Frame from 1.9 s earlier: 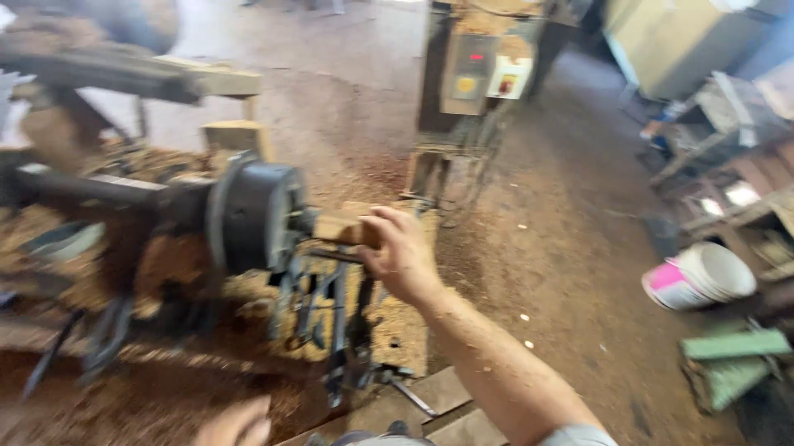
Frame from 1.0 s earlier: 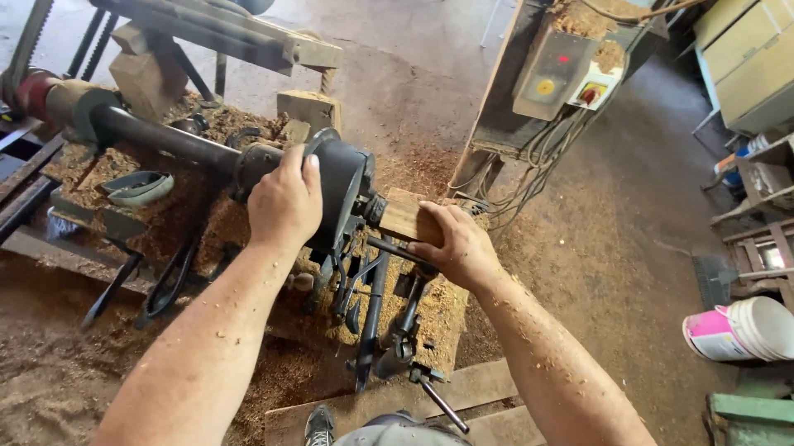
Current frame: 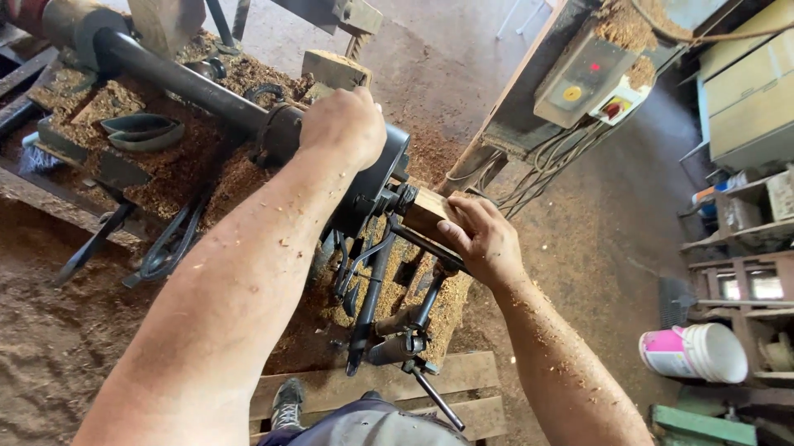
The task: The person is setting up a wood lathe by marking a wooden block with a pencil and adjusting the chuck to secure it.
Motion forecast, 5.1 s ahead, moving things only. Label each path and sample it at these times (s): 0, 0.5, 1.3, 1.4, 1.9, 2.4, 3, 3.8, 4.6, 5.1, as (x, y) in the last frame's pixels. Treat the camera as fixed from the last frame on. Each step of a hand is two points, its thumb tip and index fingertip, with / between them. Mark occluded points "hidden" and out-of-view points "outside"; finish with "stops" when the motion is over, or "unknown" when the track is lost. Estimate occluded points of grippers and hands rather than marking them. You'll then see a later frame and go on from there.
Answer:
black metal lathe chuck: (370, 176) (372, 176) (371, 185) (373, 182) (370, 177) (401, 178) (374, 176) (375, 177) (320, 162) (338, 170)
rectangular wooden block: (434, 217) (434, 218) (437, 219) (437, 220) (448, 220) (466, 226) (464, 225) (462, 223) (490, 230) (477, 230)
left hand: (378, 114)/(365, 121) (371, 105)/(364, 118) (376, 102)/(369, 127) (384, 104)/(369, 124) (394, 114)/(377, 106) (373, 153)/(374, 124) (332, 201)/(324, 193) (335, 182)/(327, 162) (274, 204)/(268, 208) (300, 159)/(291, 157)
right hand: (439, 224)/(448, 199) (448, 199)/(446, 194) (460, 191)/(451, 207) (463, 190)/(452, 207) (489, 226)/(489, 223) (496, 249)/(483, 250) (499, 253)/(485, 253) (494, 253)/(490, 249) (519, 247)/(500, 244) (508, 245)/(497, 252)

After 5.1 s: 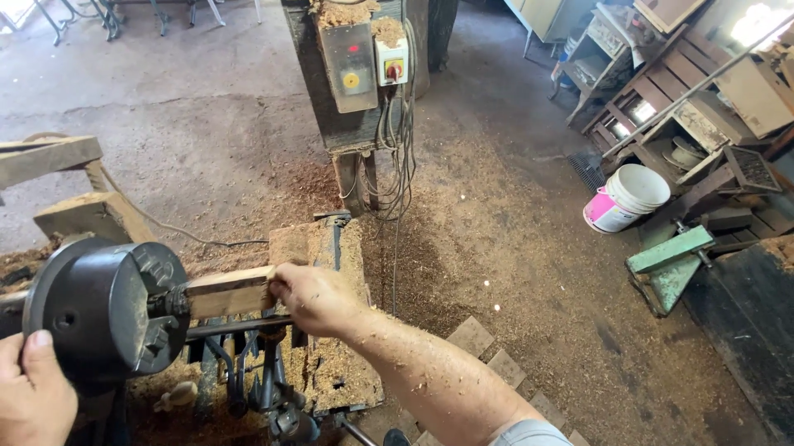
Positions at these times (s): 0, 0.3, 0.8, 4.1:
black metal lathe chuck: (109, 310) (106, 310) (99, 315) (81, 326)
rectangular wooden block: (231, 294) (230, 291) (229, 292) (214, 302)
left hand: (39, 336)/(35, 337) (52, 370)/(50, 382) (35, 364)/(35, 372) outside
right hand: (272, 286)/(277, 294) (270, 286)/(279, 288) (270, 289)/(283, 297) (257, 305)/(266, 312)

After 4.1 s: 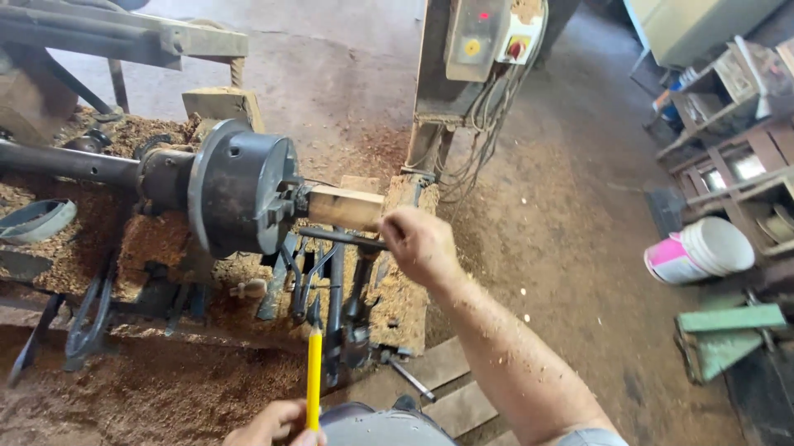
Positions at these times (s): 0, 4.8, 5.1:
yellow pencil: (314, 375) (330, 325) (393, 257)
right hand: (382, 222)/(384, 232) (373, 352)/(357, 332) (419, 292)/(401, 268)

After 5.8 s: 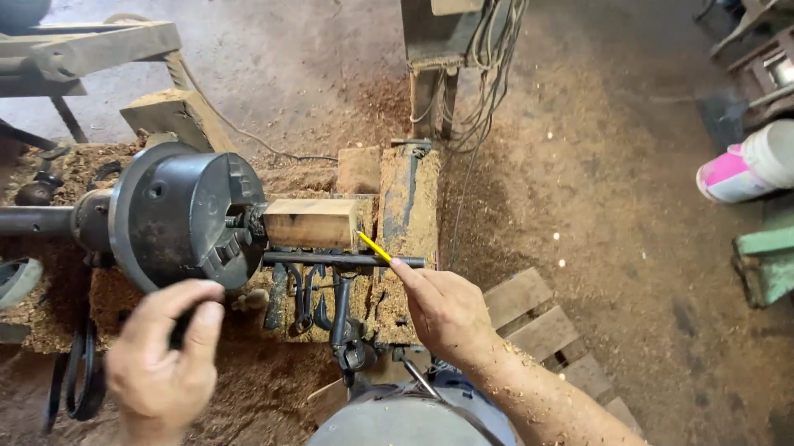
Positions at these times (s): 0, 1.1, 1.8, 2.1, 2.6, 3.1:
left hand: (210, 310)/(210, 289) (163, 184)/(143, 155) (141, 192)/(118, 157) (141, 196)/(119, 159) (138, 203)/(111, 166) (136, 213)/(105, 176)

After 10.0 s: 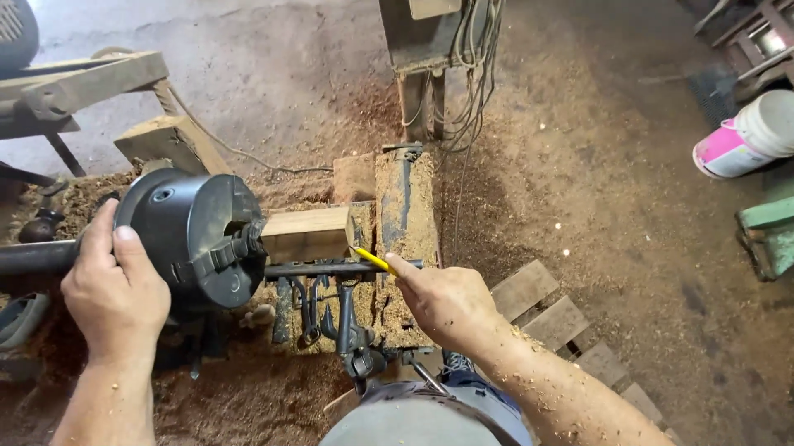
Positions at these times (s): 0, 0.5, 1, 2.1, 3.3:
left hand: (121, 232)/(111, 202) (123, 226)/(118, 196) (124, 225)/(118, 197) (119, 246)/(107, 221) (140, 300)/(129, 284)

